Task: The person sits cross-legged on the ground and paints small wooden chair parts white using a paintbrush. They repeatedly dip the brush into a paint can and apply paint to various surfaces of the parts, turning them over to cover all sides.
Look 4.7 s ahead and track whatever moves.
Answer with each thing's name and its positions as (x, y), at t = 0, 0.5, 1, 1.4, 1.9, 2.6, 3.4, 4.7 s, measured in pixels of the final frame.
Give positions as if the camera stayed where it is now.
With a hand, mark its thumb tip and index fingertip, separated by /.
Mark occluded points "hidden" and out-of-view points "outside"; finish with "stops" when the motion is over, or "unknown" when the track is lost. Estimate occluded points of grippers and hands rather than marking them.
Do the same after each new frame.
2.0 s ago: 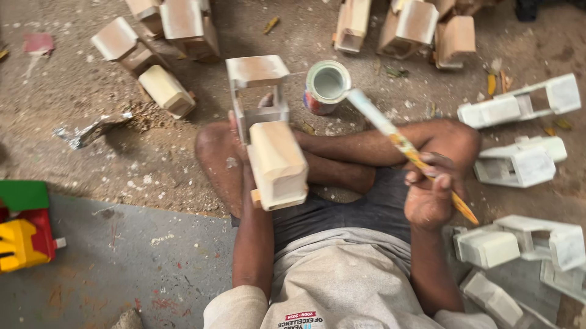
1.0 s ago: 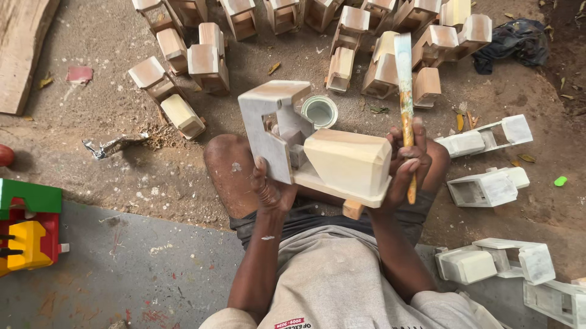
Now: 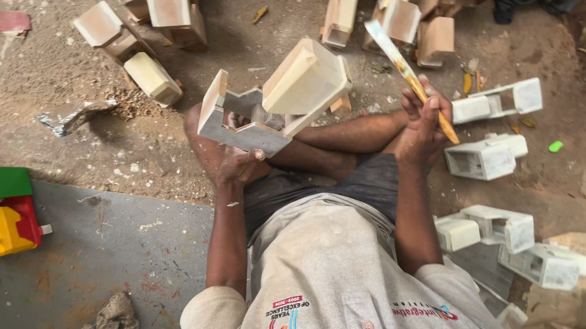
wooden toy truck body: (279, 102) (256, 102) (243, 105) (253, 108) (262, 107) (251, 92) (245, 108) (250, 109)
yellow-handled paintbrush: (412, 80) (382, 87) (336, 87) (345, 88) (364, 95) (393, 196) (353, 209) (380, 196)
left hand: (261, 156)/(218, 104) (247, 154)/(242, 129) (246, 159)/(239, 136) (253, 161)/(245, 140) (259, 160)/(229, 120) (261, 152)/(211, 102) (253, 173)/(192, 114) (258, 178)/(195, 111)
right hand: (436, 103)/(431, 89) (389, 89)/(390, 84) (326, 85)/(329, 81) (336, 87)/(337, 82) (364, 96)/(366, 91) (419, 219)/(422, 212) (368, 232)/(374, 221) (399, 207)/(403, 200)

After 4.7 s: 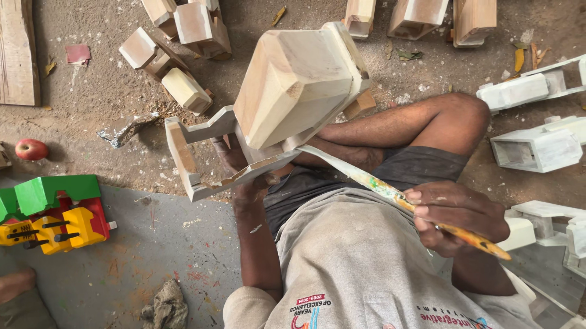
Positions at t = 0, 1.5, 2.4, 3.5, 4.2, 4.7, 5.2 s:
wooden toy truck body: (267, 114) (283, 114) (295, 112) (297, 110) (224, 116) (228, 115) (232, 116)
yellow-handled paintbrush: (401, 198) (397, 213) (404, 204) (424, 223) (398, 87) (358, 68) (372, 67)
left hand: (276, 181)/(219, 119) (285, 177)/(232, 118) (295, 184)/(250, 108) (297, 161)/(241, 118) (250, 167)/(227, 142) (252, 168)/(225, 143) (256, 171)/(228, 145)
right hand: (422, 211)/(426, 203) (416, 234)/(417, 224) (423, 211)/(424, 207) (435, 250)/(437, 238) (397, 91)/(399, 79) (349, 71)/(352, 65) (369, 67)/(372, 63)

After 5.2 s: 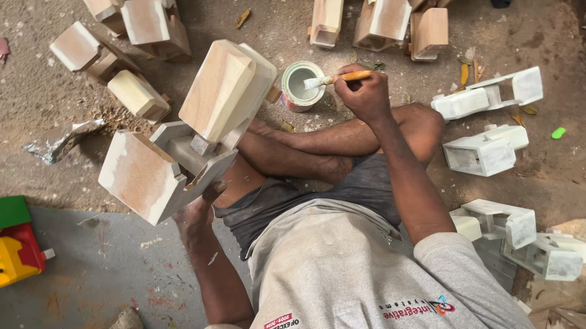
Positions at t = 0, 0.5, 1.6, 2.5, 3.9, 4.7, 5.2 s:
wooden toy truck body: (194, 128) (204, 126) (232, 124) (240, 125) (240, 126) (232, 127) (229, 128)
yellow-handled paintbrush: (338, 79) (346, 86) (348, 241) (352, 236) (366, 240) (353, 252) (339, 244)
left hand: (223, 187)/(190, 159) (228, 185)/(193, 160) (238, 186)/(214, 162) (246, 189)/(231, 162) (244, 187)/(223, 162) (241, 191)/(218, 173) (237, 194)/(208, 171)
right hand: (335, 78)/(337, 75) (348, 91)/(346, 85) (364, 270)/(367, 256) (369, 270)/(366, 249) (378, 263)/(380, 250) (367, 261)/(375, 253) (350, 254)/(356, 247)

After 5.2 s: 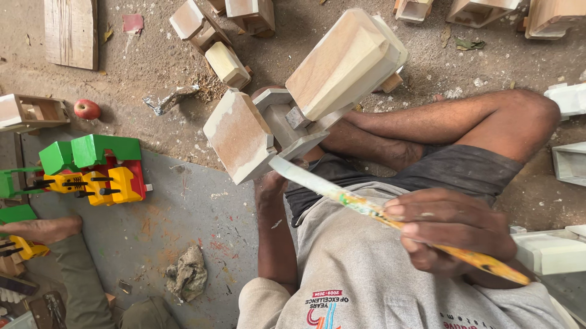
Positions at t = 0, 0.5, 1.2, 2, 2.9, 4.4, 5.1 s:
yellow-handled paintbrush: (396, 219) (404, 217) (386, 223) (407, 222) (348, 231) (328, 229) (400, 239)
left hand: (299, 164)/(277, 139) (290, 171)/(270, 135) (296, 170)/(277, 129) (290, 171)/(259, 118) (291, 166)/(264, 126) (294, 168)/(281, 137) (288, 164)/(283, 142)
right hand: (407, 233)/(414, 225) (416, 226)/(425, 218) (396, 241)/(402, 232) (408, 228)/(426, 216) (344, 249)/(360, 236) (333, 249)/(348, 239) (414, 256)/(431, 249)

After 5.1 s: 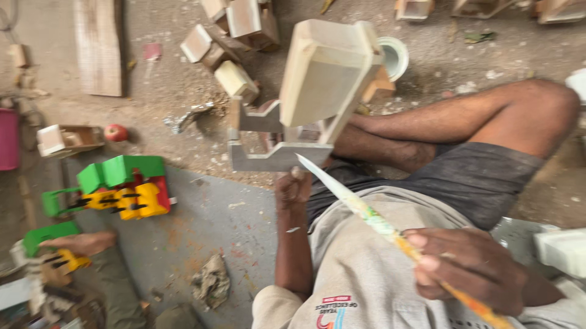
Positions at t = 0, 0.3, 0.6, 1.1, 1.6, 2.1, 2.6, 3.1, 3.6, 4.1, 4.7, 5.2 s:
wooden toy truck body: (307, 102) (278, 108) (280, 113) (276, 114) (285, 111) (286, 111) (300, 103) (310, 100) (305, 101) (305, 102) (316, 100) (325, 98)
yellow-handled paintbrush: (403, 244) (480, 124) (422, 59) (406, 63) (438, 60) (429, 80) (510, 128) (350, 219) (327, 236) (327, 240) (346, 218) (375, 222)
left hand: (299, 172)/(293, 150) (287, 174)/(277, 147) (289, 174)/(261, 135) (285, 171)/(266, 138) (293, 170)/(265, 130) (294, 172)/(264, 130) (296, 172)/(279, 134) (303, 169)/(300, 147) (303, 171)/(284, 139) (305, 173)/(287, 143) (310, 172)/(296, 144) (317, 165)/(304, 138)
right hand: (418, 260)/(432, 254) (483, 126)/(500, 120) (415, 59)/(423, 56) (394, 63)/(399, 56) (438, 55)/(445, 56) (426, 91)/(426, 78) (516, 143)/(539, 131) (351, 238)/(370, 226) (322, 249)/(342, 245) (323, 253)/(345, 248) (350, 242)/(366, 232) (368, 236)/(383, 224)

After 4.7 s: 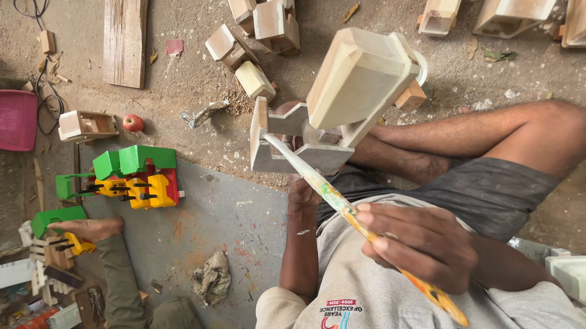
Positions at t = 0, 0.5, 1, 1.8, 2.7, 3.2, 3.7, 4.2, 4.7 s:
wooden toy truck body: (331, 107) (341, 105) (348, 107) (356, 125) (356, 131) (355, 136) (353, 139) (350, 141) (355, 141)
yellow-handled paintbrush: (362, 224) (394, 229) (446, 195) (406, 226) (419, 239) (409, 213) (392, 233) (439, 246) (440, 234)
left hand: (320, 178)/(307, 149) (328, 172)/(316, 144) (338, 170)/(316, 130) (337, 187)/(327, 145) (332, 191)/(318, 149) (333, 201)/(310, 144) (316, 196)/(308, 145) (324, 188)/(316, 155) (337, 200)/(322, 148)
right hand: (364, 249)/(383, 239) (384, 244)/(404, 232) (446, 208)/(469, 196) (419, 250)/(436, 241) (435, 258)/(460, 250) (408, 236)/(427, 219) (395, 250)/(414, 235) (438, 258)/(463, 242) (441, 235)/(467, 218)

